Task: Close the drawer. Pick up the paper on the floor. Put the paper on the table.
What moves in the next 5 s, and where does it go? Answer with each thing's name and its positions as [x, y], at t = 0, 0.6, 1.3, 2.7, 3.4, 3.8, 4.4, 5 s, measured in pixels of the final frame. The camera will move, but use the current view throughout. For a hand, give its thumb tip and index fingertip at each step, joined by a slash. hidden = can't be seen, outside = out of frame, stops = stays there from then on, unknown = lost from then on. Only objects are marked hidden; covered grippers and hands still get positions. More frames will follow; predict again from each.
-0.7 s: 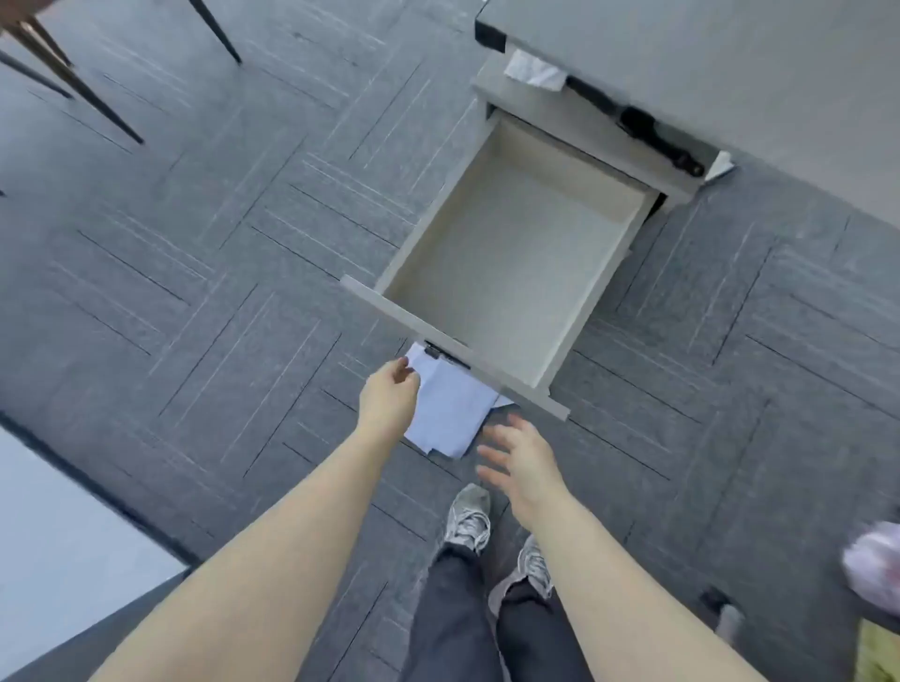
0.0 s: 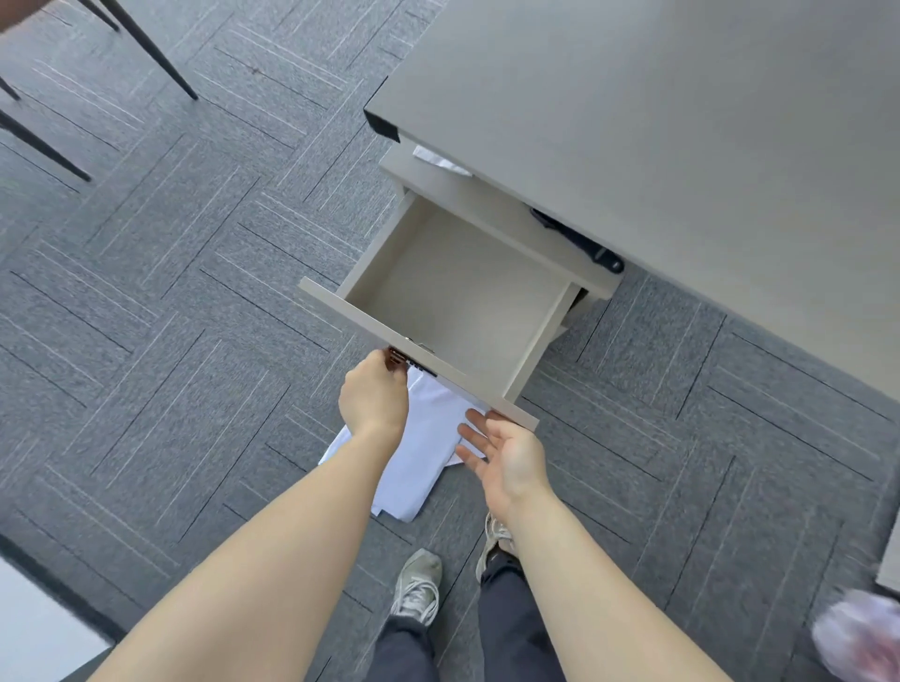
light gray drawer: [419, 363] [485, 257] [492, 251] hidden hidden [487, 259] [487, 259] hidden
stack of white paper sheets: [418, 444] [418, 444] [418, 444] [434, 441] [424, 425] [425, 336] outside [648, 53]
left hand: [395, 360]/[394, 366] [469, 255]/[460, 262] [468, 243]/[466, 264] [378, 441]/[373, 438] [383, 433]/[384, 425] [287, 354]/[306, 349] unknown
right hand: [485, 426]/[477, 414] [550, 310]/[548, 297] [550, 303]/[549, 295] [436, 457]/[444, 459] [423, 444]/[421, 440] [400, 413]/[395, 410] unknown

